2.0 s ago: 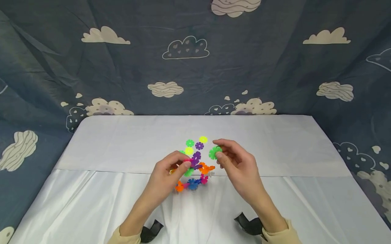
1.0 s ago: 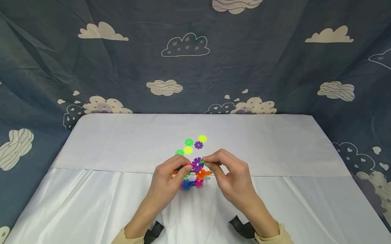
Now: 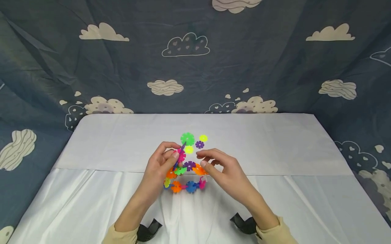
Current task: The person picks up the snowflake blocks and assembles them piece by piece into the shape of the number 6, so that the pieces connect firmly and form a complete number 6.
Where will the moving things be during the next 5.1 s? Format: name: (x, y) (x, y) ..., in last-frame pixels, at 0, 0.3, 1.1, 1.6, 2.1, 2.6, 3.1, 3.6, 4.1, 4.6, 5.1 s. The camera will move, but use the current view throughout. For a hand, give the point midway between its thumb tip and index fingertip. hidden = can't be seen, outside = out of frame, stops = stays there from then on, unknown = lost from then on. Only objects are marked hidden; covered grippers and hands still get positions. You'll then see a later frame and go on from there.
multicolored snowflake block assembly: (185, 174) (183, 173) (184, 175) (184, 175) (185, 174) (185, 175) (184, 175) (184, 175) (185, 175) (187, 177) (194, 183)
green snowflake block: (188, 140) (181, 137) (179, 137) (177, 138) (176, 139) (175, 139) (175, 139) (176, 139) (181, 139) (187, 140) (200, 145)
left hand: (185, 150) (181, 146) (180, 145) (179, 145) (179, 146) (178, 147) (178, 146) (179, 147) (181, 148) (184, 151) (193, 157)
right hand: (204, 158) (211, 153) (210, 144) (207, 144) (207, 145) (209, 145) (209, 144) (209, 145) (200, 153) (195, 157) (191, 165)

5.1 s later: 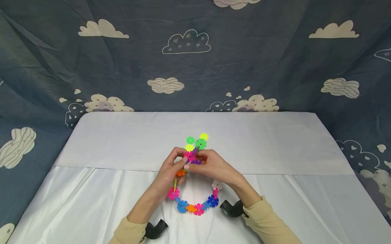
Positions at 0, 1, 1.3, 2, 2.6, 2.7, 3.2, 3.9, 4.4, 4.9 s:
multicolored snowflake block assembly: (194, 182) (202, 171) (201, 171) (200, 171) (199, 171) (199, 171) (200, 170) (199, 172) (196, 174) (191, 184)
green snowflake block: (201, 144) (214, 134) (216, 135) (217, 135) (215, 134) (215, 134) (216, 133) (212, 135) (208, 139) (192, 147)
left hand: (194, 156) (193, 164) (195, 164) (196, 165) (195, 164) (195, 163) (196, 164) (197, 164) (196, 155) (198, 152)
right hand: (191, 164) (205, 148) (205, 153) (206, 153) (206, 152) (206, 152) (207, 150) (204, 154) (199, 155) (191, 163)

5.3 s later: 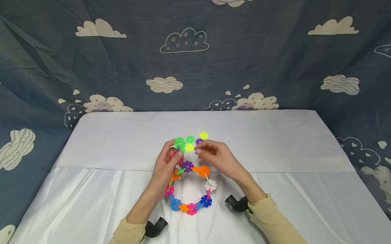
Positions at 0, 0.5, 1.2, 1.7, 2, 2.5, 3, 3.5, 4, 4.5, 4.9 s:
multicolored snowflake block assembly: (188, 183) (186, 185) (186, 185) (192, 189) (192, 190) (193, 191) (193, 192) (194, 195) (194, 199) (194, 200) (195, 203)
green snowflake block: (180, 144) (177, 148) (179, 145) (189, 149) (192, 152) (195, 157) (194, 155) (194, 155) (195, 157) (199, 160) (201, 162)
purple snowflake block: (200, 142) (200, 142) (203, 146) (210, 152) (206, 155) (208, 155) (205, 153) stops
left hand: (188, 146) (184, 149) (185, 147) (195, 151) (197, 153) (200, 159) (198, 156) (198, 157) (202, 157) (205, 160) (207, 162)
right hand: (202, 151) (207, 140) (208, 144) (215, 149) (211, 152) (212, 152) (211, 150) (210, 149) (212, 148) (211, 149) (207, 147)

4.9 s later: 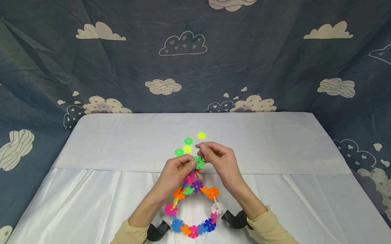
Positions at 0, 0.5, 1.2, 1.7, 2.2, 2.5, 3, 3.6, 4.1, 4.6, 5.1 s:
multicolored snowflake block assembly: (192, 203) (190, 202) (191, 202) (191, 197) (190, 196) (190, 196) (188, 196) (189, 198) (187, 196) stops
green snowflake block: (199, 163) (196, 161) (194, 160) (190, 156) (190, 155) (189, 157) (187, 156) (186, 157) (183, 155) stops
purple snowflake block: (201, 154) (200, 152) (201, 152) (198, 152) (197, 152) (197, 153) (195, 154) (194, 152) (189, 151) stops
left hand: (204, 163) (201, 162) (200, 159) (195, 156) (195, 157) (197, 156) (195, 155) (193, 156) (189, 155) stops
right hand: (205, 148) (205, 147) (207, 146) (204, 149) (203, 148) (203, 150) (200, 151) (203, 148) (210, 135) (207, 137) (206, 135)

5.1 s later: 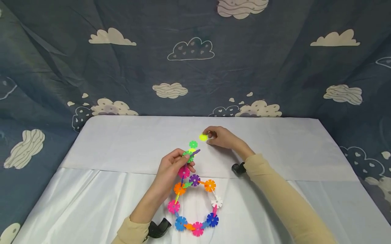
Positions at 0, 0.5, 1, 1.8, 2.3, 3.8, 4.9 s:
green snowflake block: (189, 157) (192, 158) (194, 160) (196, 162) (194, 162) (190, 159) (190, 159)
purple snowflake block: (195, 152) (199, 154) (202, 156) (205, 162) (203, 160) (197, 155) (197, 155)
yellow snowflake block: (203, 138) (207, 142) (215, 149) (215, 157) (214, 156) (205, 151) (205, 151)
yellow snowflake block: (192, 150) (192, 150) (192, 150) (192, 150) (192, 150) hidden (205, 159)
left hand: (195, 157) (199, 158) (202, 160) (204, 165) (202, 163) (197, 159) (197, 159)
right hand: (211, 138) (212, 142) (219, 147) (218, 159) (217, 155) (201, 156) (210, 156)

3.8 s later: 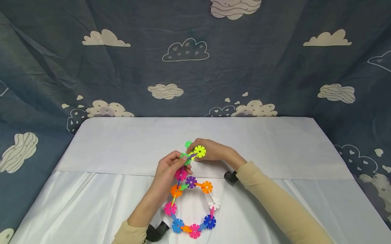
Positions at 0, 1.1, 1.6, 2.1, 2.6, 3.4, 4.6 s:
green snowflake block: (186, 159) (185, 159) (186, 159) (186, 159) (186, 160) (187, 160) (181, 166)
yellow snowflake block: hidden (201, 159) (204, 160) (206, 161) (208, 161) stops
right hand: (197, 157) (206, 157) (208, 157) (213, 161) (213, 162) (216, 163) (215, 158)

